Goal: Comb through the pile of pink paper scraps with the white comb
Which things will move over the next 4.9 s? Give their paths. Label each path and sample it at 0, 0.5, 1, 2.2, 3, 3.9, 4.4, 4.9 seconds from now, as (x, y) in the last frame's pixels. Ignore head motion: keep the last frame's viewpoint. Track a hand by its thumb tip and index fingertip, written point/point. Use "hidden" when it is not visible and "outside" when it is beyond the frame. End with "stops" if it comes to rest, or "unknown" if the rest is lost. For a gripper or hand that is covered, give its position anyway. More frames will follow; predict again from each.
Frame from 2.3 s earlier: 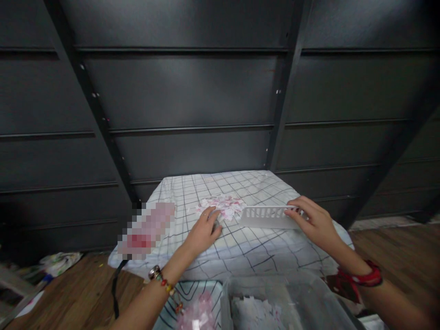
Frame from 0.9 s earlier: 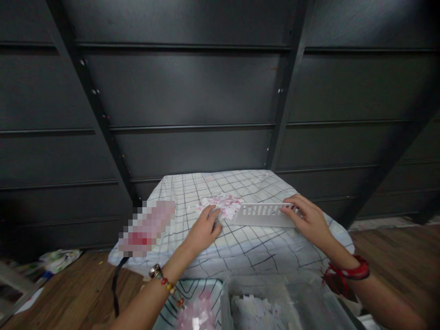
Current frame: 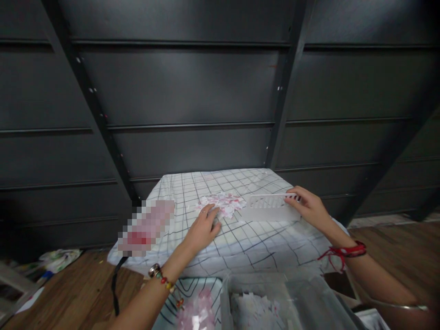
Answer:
white plastic comb: (272, 208) (270, 213) (266, 207) (227, 251) (241, 250) (243, 182) (247, 185) (245, 192)
left hand: (218, 223)/(220, 210) (219, 223)/(220, 210) (210, 221)/(219, 209) (183, 229)/(189, 215) (183, 229)/(188, 215) (199, 199)/(197, 190) (199, 199)/(198, 192) (197, 199)/(197, 193)
right hand: (285, 198)/(286, 197) (284, 203)/(284, 202) (280, 198)/(281, 196) (246, 243)/(246, 248) (259, 242)/(259, 247) (253, 177)/(252, 176) (260, 180)/(262, 183) (258, 181)/(257, 179)

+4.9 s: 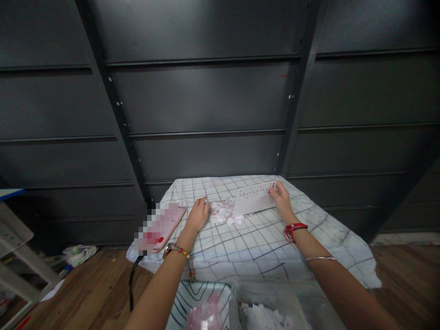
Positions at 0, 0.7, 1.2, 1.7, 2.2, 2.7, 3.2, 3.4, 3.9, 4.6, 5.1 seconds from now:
white plastic comb: (255, 199) (257, 201) (258, 203) (263, 208) (277, 221) (280, 222) (283, 216) (286, 214) (281, 216) (289, 213) (283, 220)
left hand: (208, 203)/(208, 198) (209, 204)/(209, 198) (210, 205)/(209, 199) (211, 207)/(209, 201) (211, 219)/(211, 208) (210, 225)/(209, 214) stops
right hand: (269, 188)/(268, 185) (271, 187)/(269, 184) (270, 188)/(270, 184) (276, 190)/(276, 186) (300, 212)/(302, 212) (304, 213)/(306, 214) (305, 208)/(307, 208) (308, 206)/(310, 207) (303, 208)/(305, 208) (311, 208)/(313, 208) (307, 211)/(309, 213)

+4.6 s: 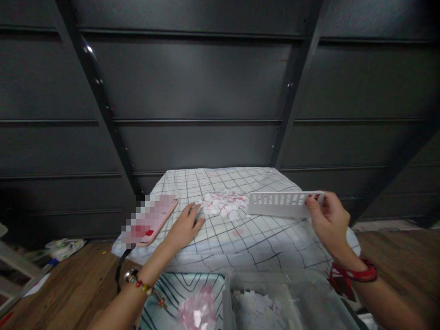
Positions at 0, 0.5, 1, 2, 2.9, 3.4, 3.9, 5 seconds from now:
white plastic comb: (284, 204) (278, 211) (282, 210) (276, 218) (276, 214) stops
right hand: (307, 199)/(308, 199) (302, 202)/(303, 203) (305, 204)/(307, 206) (299, 211)/(301, 213) (298, 207)/(300, 208) (298, 208)/(300, 209) (296, 206)/(299, 207) (299, 208)/(301, 208)

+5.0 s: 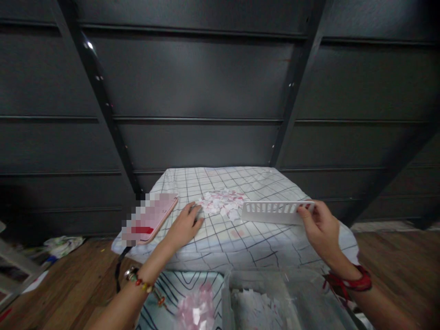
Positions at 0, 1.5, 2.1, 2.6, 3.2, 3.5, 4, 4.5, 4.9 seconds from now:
white plastic comb: (277, 213) (270, 202) (268, 206) (274, 205) (267, 211) (264, 214) (266, 217) (264, 229) (263, 229)
left hand: (202, 218)/(202, 208) (202, 218)/(203, 210) (202, 218)/(203, 210) (202, 218)/(203, 211) (202, 218)/(202, 211) (202, 218)/(202, 211) (202, 219)/(203, 212) (194, 220)/(197, 212) (191, 223)/(194, 214)
right hand: (300, 208)/(301, 207) (289, 196)/(292, 198) (288, 198)/(290, 200) (296, 200)/(298, 202) (288, 212)/(289, 213) (286, 212)/(286, 212) (288, 214)/(289, 214) (289, 234)/(286, 231) (287, 239)/(283, 233)

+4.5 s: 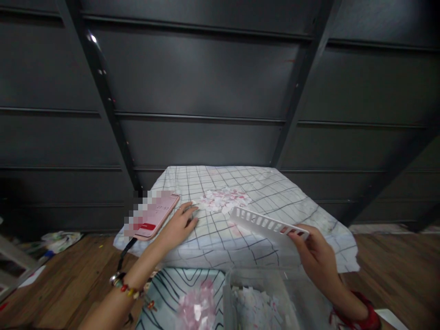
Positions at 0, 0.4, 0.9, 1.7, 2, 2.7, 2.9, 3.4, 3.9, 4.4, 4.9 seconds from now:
white plastic comb: (267, 227) (267, 227) (244, 262) (263, 252) (265, 216) (252, 188) (254, 187) (248, 186) (248, 191) (255, 190) (265, 209)
left hand: (197, 218)/(199, 209) (193, 221)/(196, 212) (194, 221)/(197, 212) (194, 221)/(197, 213) (194, 221)/(197, 214) (210, 201)/(205, 190) (210, 198)/(206, 189) (204, 193)/(205, 189) (203, 194)/(206, 191) (208, 200)/(214, 197) (205, 278)/(214, 276)
right hand: (292, 233)/(289, 230) (290, 238)/(286, 232) (270, 266)/(265, 266) (289, 259)/(281, 256) (287, 220)/(289, 218) (268, 183)/(269, 184) (270, 181)/(270, 181) (269, 180)/(268, 176) (271, 184)/(269, 176) (273, 179)/(273, 175) (279, 197)/(276, 195)

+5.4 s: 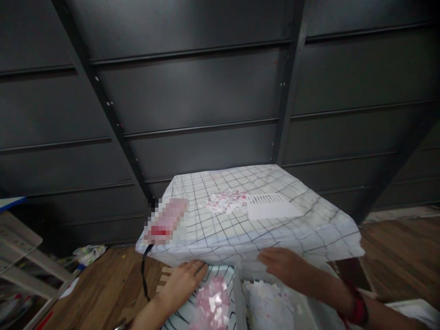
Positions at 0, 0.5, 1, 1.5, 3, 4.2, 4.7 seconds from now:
left hand: (195, 274)/(207, 271) (186, 276)/(203, 266) (185, 295)/(202, 272) (187, 283)/(203, 265) (198, 285)/(209, 271) (197, 286)/(206, 271) (197, 221)/(204, 214)
right hand: (270, 265)/(258, 266) (267, 254)/(252, 254) (267, 252)/(252, 250) (264, 253)/(251, 252) (267, 260)/(254, 257) (267, 263)/(257, 264) (271, 202)/(270, 192)

